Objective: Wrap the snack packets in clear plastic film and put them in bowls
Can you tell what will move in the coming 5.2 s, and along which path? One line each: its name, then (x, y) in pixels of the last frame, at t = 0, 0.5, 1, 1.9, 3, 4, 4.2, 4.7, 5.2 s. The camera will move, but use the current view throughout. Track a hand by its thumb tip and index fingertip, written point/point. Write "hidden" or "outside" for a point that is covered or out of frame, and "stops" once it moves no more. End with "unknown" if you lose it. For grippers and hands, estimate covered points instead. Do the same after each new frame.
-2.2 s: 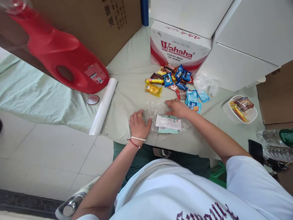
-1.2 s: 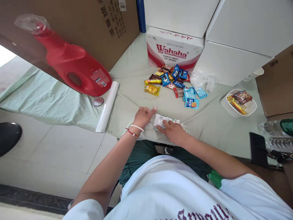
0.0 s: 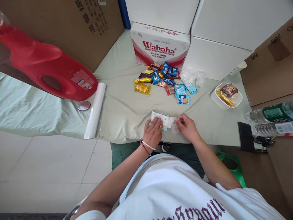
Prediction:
teal and white snack packet: (162, 121) (156, 116) (156, 112) (233, 95) (235, 98) stops
clear plastic film sheet: (166, 122) (156, 117) (156, 112) (232, 95) hidden hidden hidden hidden hidden
clear plastic film sheet: hidden hidden hidden hidden hidden (164, 121) (163, 121) (171, 119) (178, 120)
left hand: (160, 128)/(164, 121) (145, 128)/(150, 125) (147, 122)/(143, 115) (154, 126)/(155, 124) (152, 129)/(154, 128) (157, 114)/(157, 117) (153, 112)/(155, 114) (163, 119)/(161, 122) (160, 117)/(158, 123)
right hand: (175, 121)/(176, 122) (150, 121)/(152, 115) (159, 116)/(156, 114) (237, 94)/(238, 92) unknown

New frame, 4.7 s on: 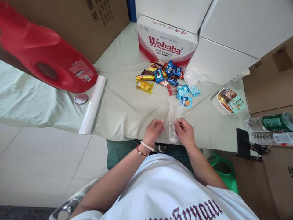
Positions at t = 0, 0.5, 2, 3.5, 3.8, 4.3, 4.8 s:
blue snack packets: (159, 76) (159, 76) (159, 76) (159, 76) (159, 76) (158, 75) (172, 80)
clear plastic film sheet: (173, 120) (179, 122) (180, 125) (167, 121) (164, 121) (160, 121) (162, 120)
left hand: (164, 119)/(162, 122) (162, 117)/(159, 123) (170, 140)/(171, 141) (154, 115)/(155, 110) (152, 121)/(152, 110) stops
right hand: (174, 122)/(174, 125) (187, 117)/(186, 122) (188, 118)/(188, 120) (183, 113)/(180, 114) (191, 112)/(189, 114) (158, 76)/(161, 75) (169, 82)/(173, 79)

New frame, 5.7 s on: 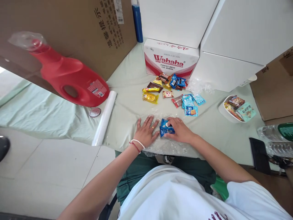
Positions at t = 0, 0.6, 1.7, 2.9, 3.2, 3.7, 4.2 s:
clear plastic film sheet: (165, 133) (165, 133) (165, 133) (159, 124) (160, 122) (163, 122) (157, 122)
left hand: (159, 132)/(159, 121) (159, 132)/(159, 121) (143, 137)/(156, 128) (142, 120)/(141, 119) (162, 134)/(167, 128) (166, 131)/(170, 126) (163, 133)/(169, 130)
right hand: (166, 135)/(166, 126) (167, 135)/(162, 127) (183, 143)/(178, 142) (170, 128)/(171, 125) (170, 126)/(170, 126) (171, 113)/(171, 108) (168, 128)/(164, 127)

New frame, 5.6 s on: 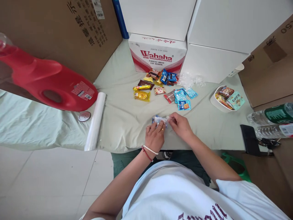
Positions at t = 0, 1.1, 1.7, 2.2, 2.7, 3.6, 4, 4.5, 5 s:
blue snack packets: (160, 122) (224, 91) (224, 93) stops
clear plastic film sheet: (163, 122) (224, 92) hidden hidden hidden hidden hidden hidden hidden
clear plastic film sheet: hidden hidden hidden (198, 79) (175, 123) (166, 131) (165, 127) (166, 131) (157, 130)
left hand: (162, 131)/(166, 125) (138, 132)/(139, 128) (137, 131)/(139, 128) (136, 132)/(139, 129) (160, 120)/(160, 116) (153, 121)/(152, 128) (150, 122)/(152, 128) (156, 129)/(156, 131) (138, 120)/(139, 125)
right hand: (168, 121)/(167, 121) (233, 86)/(227, 85) (215, 82)/(212, 82) (203, 81)/(207, 83) (190, 132)/(191, 134) (177, 129)/(173, 127) (161, 136)/(160, 135) (163, 128)/(160, 128) (169, 127)/(171, 127)

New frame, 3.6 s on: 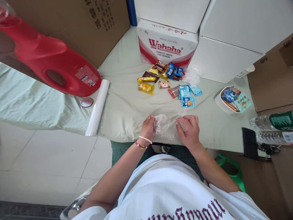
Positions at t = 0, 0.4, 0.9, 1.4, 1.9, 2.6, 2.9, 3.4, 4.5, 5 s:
clear plastic film sheet: (167, 125) (167, 121) (168, 124) (158, 123) (160, 118) (161, 114) (164, 113) (163, 121) (157, 123) (160, 120)
left hand: (155, 114)/(154, 120) (153, 114)/(154, 120) (158, 122)/(158, 124) (140, 111)/(141, 116) (146, 114)/(149, 107) (131, 120)/(136, 118) (160, 120)/(163, 116) (150, 123)/(153, 112) (144, 120)/(144, 111) (139, 115)/(147, 107)
right hand: (179, 124)/(176, 121) (162, 129)/(161, 128) (165, 121)/(163, 121) (171, 121)/(173, 122) (175, 107)/(176, 105) (150, 137)/(145, 130) (152, 141)/(146, 134) (167, 108)/(164, 110) (167, 134)/(165, 121) (174, 130)/(169, 131)

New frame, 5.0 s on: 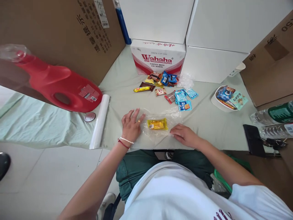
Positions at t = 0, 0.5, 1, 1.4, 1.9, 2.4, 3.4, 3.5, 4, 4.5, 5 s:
yellow snack packet: (157, 125) (157, 125) (157, 125) (157, 125) (157, 124) (149, 124) (148, 123) (145, 123) (173, 115) (227, 93) (233, 93)
clear plastic film sheet: (159, 126) (156, 122) (155, 122) (155, 120) (157, 119) (150, 125) (148, 123) (145, 123) (174, 114) (227, 93) (233, 93)
left hand: (139, 124)/(145, 115) (145, 130)/(148, 131) (141, 141)/(148, 133) (136, 121)/(136, 122) (150, 127)/(154, 123) (140, 122)/(137, 124) (158, 138)/(163, 134) (148, 145)/(152, 140) (141, 133)/(143, 131) (143, 133)/(145, 130) (139, 132)/(141, 130)
right hand: (173, 135)/(168, 136) (167, 121)/(169, 122) (170, 114)/(169, 113) (156, 112)/(156, 103) (156, 110)/(154, 111) (157, 130)/(149, 130) (152, 122)/(150, 122) (145, 125)/(145, 123) (179, 114)/(175, 109) (235, 90)/(232, 92) (241, 96)/(236, 94)

